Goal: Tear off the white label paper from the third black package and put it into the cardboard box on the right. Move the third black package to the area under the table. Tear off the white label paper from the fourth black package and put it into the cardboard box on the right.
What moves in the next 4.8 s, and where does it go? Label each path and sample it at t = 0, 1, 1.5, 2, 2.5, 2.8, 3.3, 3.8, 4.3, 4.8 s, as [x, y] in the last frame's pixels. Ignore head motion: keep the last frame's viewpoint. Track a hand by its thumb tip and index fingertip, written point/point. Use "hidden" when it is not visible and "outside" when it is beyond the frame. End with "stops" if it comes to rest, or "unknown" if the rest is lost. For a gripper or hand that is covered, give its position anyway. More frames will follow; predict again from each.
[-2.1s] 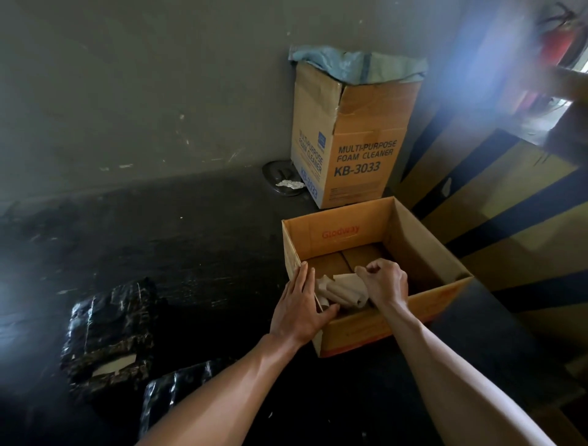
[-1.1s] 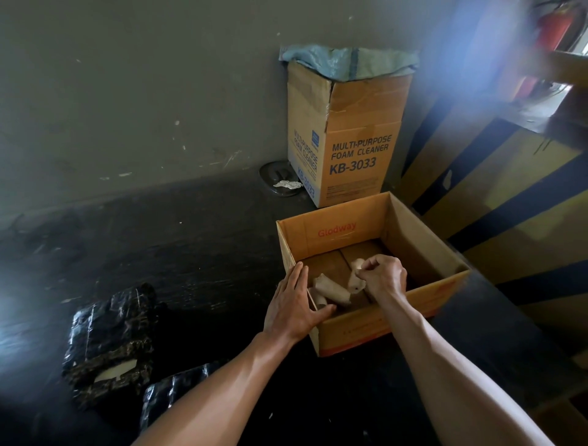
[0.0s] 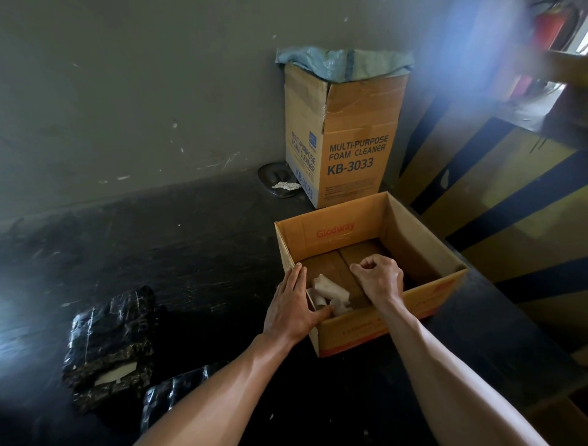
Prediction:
black plastic-wrapped package: [109, 334] [109, 334] [109, 328] [79, 377] outside outside outside stops
left hand: [340, 304]/[301, 262] [108, 335]/[83, 315] [86, 372]/[65, 337] [36, 441]/[22, 394] outside outside outside/[2, 439] [71, 393]/[61, 362] [106, 362]/[86, 331] [113, 367]/[85, 331]
right hand: [353, 265]/[358, 270] [183, 288]/[201, 268] [115, 346]/[153, 313] [59, 418]/[113, 370] outside outside outside/[111, 398] [106, 345]/[130, 319] [125, 325]/[139, 306] [123, 322]/[125, 316]

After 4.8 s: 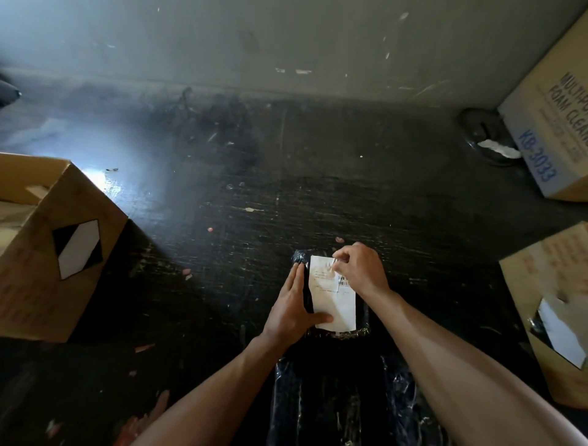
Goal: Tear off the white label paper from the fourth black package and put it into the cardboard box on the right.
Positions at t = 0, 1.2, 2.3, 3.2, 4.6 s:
torn white label strip: [324, 293] [325, 295] [330, 297] [336, 307] [374, 310]
left hand: [333, 317]/[296, 260] [333, 316]/[296, 260] [334, 315]/[299, 266] [339, 326]/[312, 281] [327, 348]/[317, 276]
right hand: [334, 266]/[333, 258] [340, 265]/[335, 261] [344, 266]/[343, 268] [346, 277]/[347, 279] [421, 286]/[423, 285]

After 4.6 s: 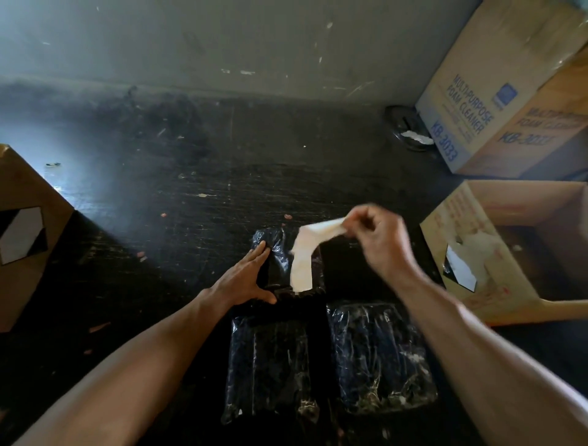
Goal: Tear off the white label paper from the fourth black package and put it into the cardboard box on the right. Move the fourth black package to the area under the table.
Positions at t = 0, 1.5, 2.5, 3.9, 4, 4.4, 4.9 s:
torn white label strip: [307, 248] [541, 250] [531, 269] hidden hidden hidden hidden
left hand: [278, 301]/[267, 243] [549, 269]/[513, 223] [544, 272]/[509, 224] [296, 272]/[271, 239] [296, 271]/[272, 236] stops
right hand: [342, 226]/[342, 222] [567, 251]/[559, 252] [548, 254]/[549, 253] [327, 249]/[334, 234] [317, 249]/[325, 235] [307, 236]/[304, 228] [305, 236]/[304, 237]

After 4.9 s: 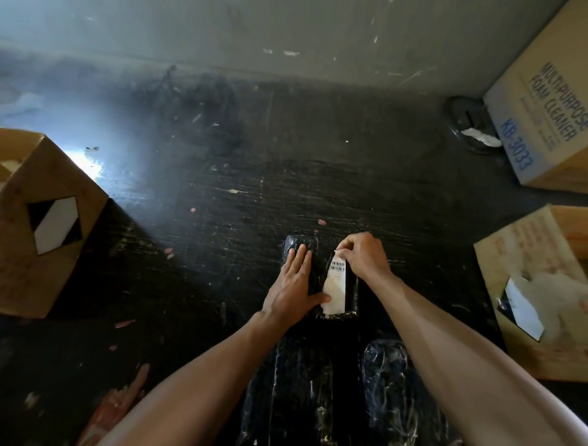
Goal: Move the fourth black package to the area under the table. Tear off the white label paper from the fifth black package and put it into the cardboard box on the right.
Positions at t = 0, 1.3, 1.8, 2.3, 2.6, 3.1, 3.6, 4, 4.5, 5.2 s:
torn white label strip with barcode: [335, 285] [335, 291] [334, 300] [335, 313] [339, 317] [416, 268] [542, 291] outside outside outside
left hand: [330, 294]/[307, 245] [331, 295]/[312, 245] [327, 315]/[315, 262] [326, 319]/[316, 263] [322, 321]/[317, 262] [320, 323]/[316, 264] [345, 299]/[338, 265] [560, 319]/[532, 270] outside outside
right hand: [340, 251]/[338, 252] [341, 268]/[340, 270] [339, 282]/[342, 268] [351, 299]/[354, 291] [360, 300]/[369, 291] [428, 265]/[437, 261] [546, 286]/[547, 289] outside outside outside

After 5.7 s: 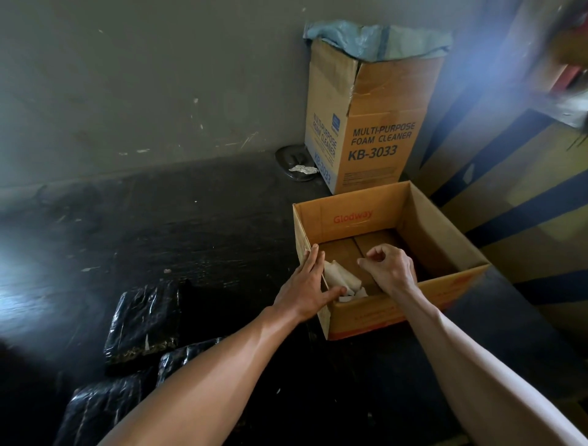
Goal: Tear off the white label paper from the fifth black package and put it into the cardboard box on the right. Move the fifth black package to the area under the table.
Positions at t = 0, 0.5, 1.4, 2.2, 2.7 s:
black plastic-wrapped package: [146, 320] [146, 320] [150, 313] [104, 318] [78, 414]
left hand: [347, 288]/[321, 248] [247, 268]/[224, 239] [132, 340]/[125, 307] [76, 359]/[79, 312] outside/[43, 399]
right hand: [358, 260]/[367, 257] [333, 257]/[362, 239] [145, 328]/[184, 292] [99, 352]/[146, 293] outside/[129, 379]

